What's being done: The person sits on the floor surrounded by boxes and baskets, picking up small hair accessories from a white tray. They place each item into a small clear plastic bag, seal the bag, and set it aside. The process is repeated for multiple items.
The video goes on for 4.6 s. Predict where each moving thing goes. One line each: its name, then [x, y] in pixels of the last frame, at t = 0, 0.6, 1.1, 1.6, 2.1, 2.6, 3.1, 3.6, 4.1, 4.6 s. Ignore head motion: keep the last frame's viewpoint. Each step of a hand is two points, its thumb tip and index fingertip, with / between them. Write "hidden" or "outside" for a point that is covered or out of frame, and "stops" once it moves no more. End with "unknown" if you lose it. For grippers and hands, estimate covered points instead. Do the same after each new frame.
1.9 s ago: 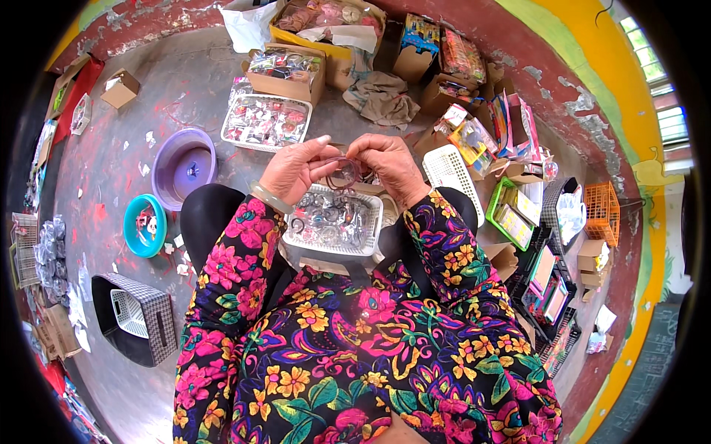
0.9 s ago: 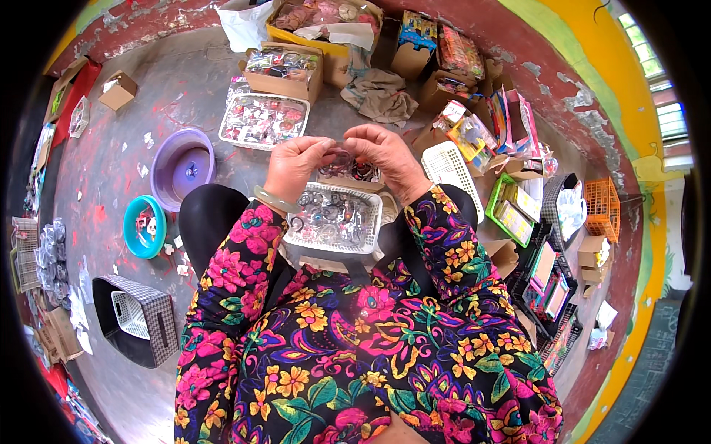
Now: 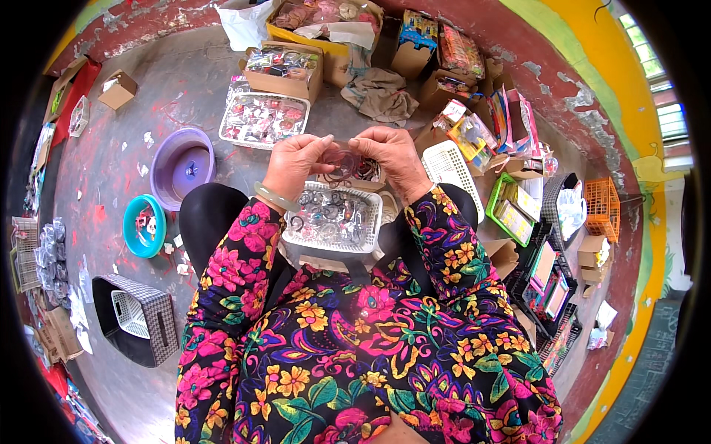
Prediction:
small clear bag of hair ties: [341, 162] [347, 170] [349, 168] [360, 146] [351, 163] [347, 163] [342, 161] [343, 169] [361, 173] [363, 200]
left hand: [326, 138]/[332, 145] [339, 168]/[340, 154] [337, 160]/[338, 159] [317, 139]/[326, 139] [329, 146]/[340, 150] [328, 143]/[338, 150] [325, 139]/[333, 146] [328, 147]/[335, 154] [317, 146]/[325, 152] [294, 119]/[305, 124]
right hand: [355, 141]/[352, 146] [350, 161]/[350, 159] [355, 155]/[355, 155] [381, 129]/[376, 132] [368, 132]/[362, 142] [360, 139]/[358, 146] [362, 137]/[356, 143] [364, 151]/[361, 155] [372, 163]/[370, 163] [370, 188]/[365, 186]

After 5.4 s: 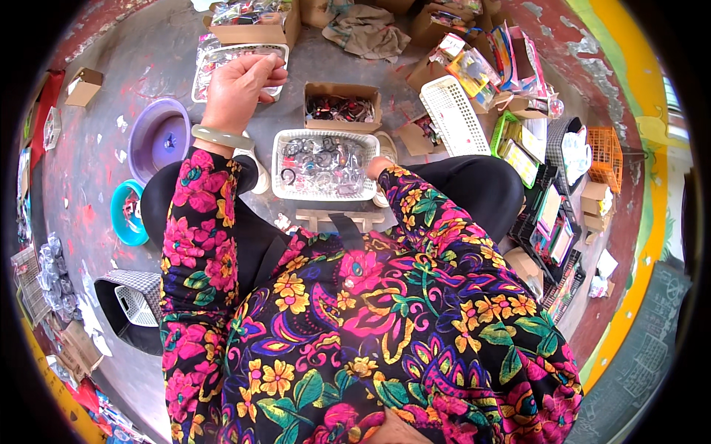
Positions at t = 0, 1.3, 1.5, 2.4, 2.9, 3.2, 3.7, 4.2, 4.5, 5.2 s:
stack of clear bags with red strips: hidden hidden hidden hidden hidden hidden [462, 65] [289, 72] [313, 88] [314, 99]
left hand: [271, 55]/[281, 62] [309, 79]/[316, 83] [311, 77]/[317, 81] [244, 30]/[258, 47] [222, 41]/[224, 57] [239, 42]/[242, 59] [279, 42]/[289, 56] [285, 52]/[295, 42] [318, 70]/[324, 56] [325, 83]/[329, 68]
right hand: [369, 173]/[374, 175] [359, 192]/[361, 189] [368, 189]/[371, 187] [484, 51]/[488, 64] [454, 138]/[461, 137] [452, 140]/[460, 139] [466, 84]/[469, 83] [319, 62]/[330, 62] [330, 51]/[339, 61] [324, 82]/[321, 79]

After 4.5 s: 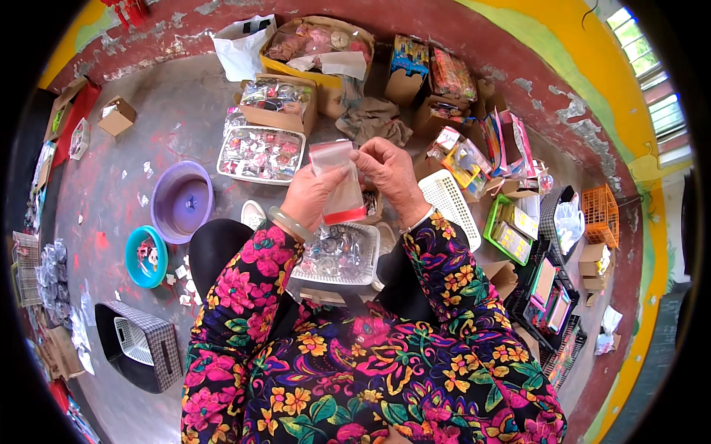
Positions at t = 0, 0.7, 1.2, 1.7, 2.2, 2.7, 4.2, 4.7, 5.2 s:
stack of clear bags with red strips: [338, 182] [337, 191] [315, 166] [353, 181] [345, 193] [343, 192] [344, 188] [338, 188] [343, 196]
left hand: [344, 168]/[348, 155] [347, 178]/[350, 166] [317, 152]/[319, 140] [361, 202]/[364, 185] [352, 180]/[358, 170] [348, 180]/[352, 170] [346, 179]/[351, 169] [340, 173]/[348, 166] [347, 178]/[354, 170]
right hand: [353, 153]/[359, 161] [346, 177]/[344, 175] [338, 174]/[337, 176] [355, 180]/[352, 174] [356, 160]/[358, 165] [351, 165]/[360, 169] [347, 171]/[353, 165] [347, 175]/[349, 165] [350, 178]/[345, 172]

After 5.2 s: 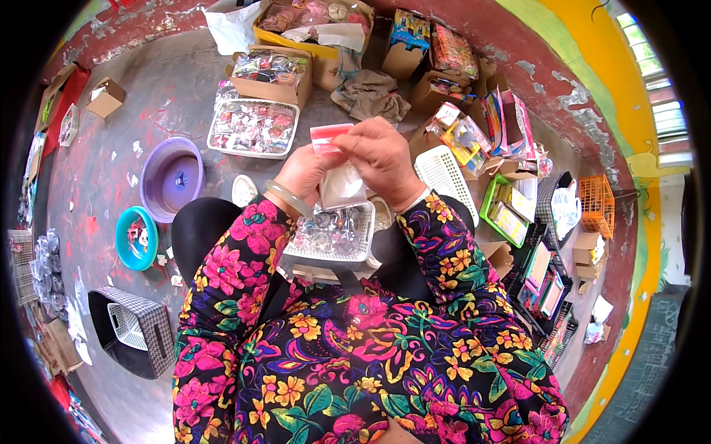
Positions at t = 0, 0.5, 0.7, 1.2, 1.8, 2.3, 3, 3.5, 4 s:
stack of clear bags with red strips: [339, 168] [338, 165] [338, 165] [334, 161] [337, 168] [343, 182] [345, 183] [341, 161] [446, 149]
single clear bag with red strip: hidden hidden hidden hidden hidden [346, 155] [362, 137] [415, 179] [490, 166]
left hand: [343, 149]/[351, 141] [344, 151]/[350, 140] [346, 149]/[350, 139] [341, 149]/[346, 140] [348, 157]/[352, 150] [355, 187]/[358, 167] [357, 196]/[361, 178] [345, 178]/[350, 156] [341, 160]/[343, 154]
right hand: [347, 149]/[342, 142] [350, 144]/[352, 138] [353, 140]/[351, 130] [347, 148]/[349, 137] [354, 145]/[350, 138] [360, 141]/[354, 141] [371, 128]/[367, 129] [377, 135]/[370, 131] [468, 160]/[464, 165]

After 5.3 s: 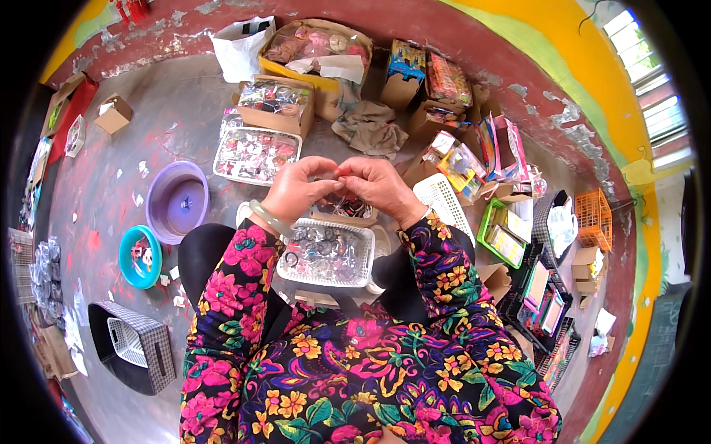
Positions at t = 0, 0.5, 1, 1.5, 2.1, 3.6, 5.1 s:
single clear bag with red strip: [338, 186] [347, 181] [345, 178] [343, 188] [345, 183] [342, 168] [345, 166]
left hand: [336, 183]/[336, 165] [335, 176]/[340, 180] [333, 177]/[339, 179] [336, 182]/[342, 181] [332, 183]/[340, 179] [325, 174]/[336, 148] [330, 172]/[338, 165]
right hand: [343, 176]/[338, 179] [358, 167]/[356, 174] [355, 171]/[352, 173] [350, 181]/[350, 181] [354, 177]/[354, 178] [349, 164]/[351, 170] [351, 172]/[351, 160]

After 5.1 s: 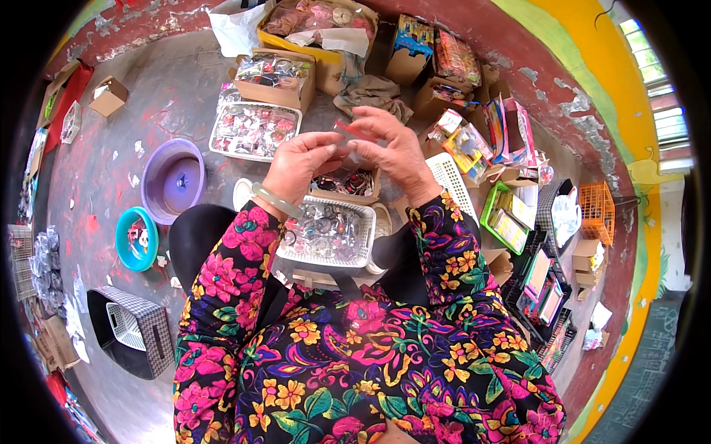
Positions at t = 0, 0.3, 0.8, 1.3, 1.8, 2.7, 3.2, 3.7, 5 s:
single clear bag with red strip: [348, 140] [348, 150] [348, 155] [351, 161] [348, 156] [342, 149] [343, 154] [335, 151] [310, 121]
left hand: [331, 145]/[340, 139] [337, 150]/[343, 152] [339, 159]/[345, 160] [339, 158]/[350, 152] [343, 164]/[344, 163] [337, 154]/[340, 154] [338, 153]/[343, 143] [332, 138]/[342, 136] [295, 120]/[304, 110]
right hand: [354, 146]/[354, 133] [361, 142]/[357, 143] [361, 148]/[360, 149] [357, 154]/[358, 154] [358, 148]/[356, 154] [347, 158]/[347, 146] [350, 156]/[348, 154] [342, 153]/[340, 146] [366, 127]/[354, 121]

